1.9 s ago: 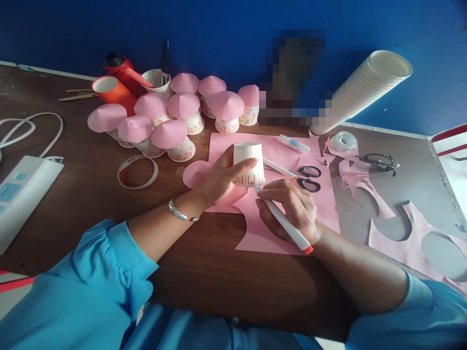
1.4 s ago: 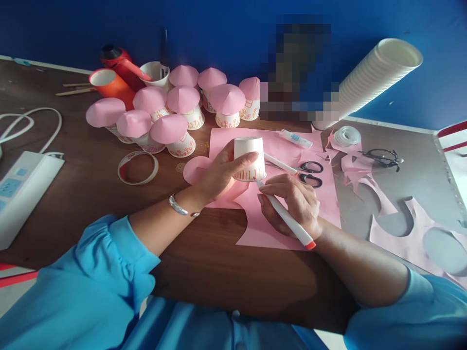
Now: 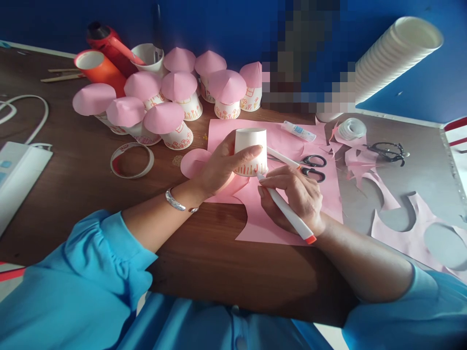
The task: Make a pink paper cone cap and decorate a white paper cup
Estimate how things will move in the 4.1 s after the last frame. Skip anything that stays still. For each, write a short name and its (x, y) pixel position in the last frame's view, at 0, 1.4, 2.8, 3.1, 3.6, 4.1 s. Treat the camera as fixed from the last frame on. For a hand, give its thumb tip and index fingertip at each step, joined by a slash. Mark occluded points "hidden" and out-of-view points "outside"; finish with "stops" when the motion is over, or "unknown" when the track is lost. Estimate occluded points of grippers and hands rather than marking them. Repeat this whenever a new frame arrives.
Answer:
left hand: (264, 145)/(262, 144) (257, 143)/(261, 143) stops

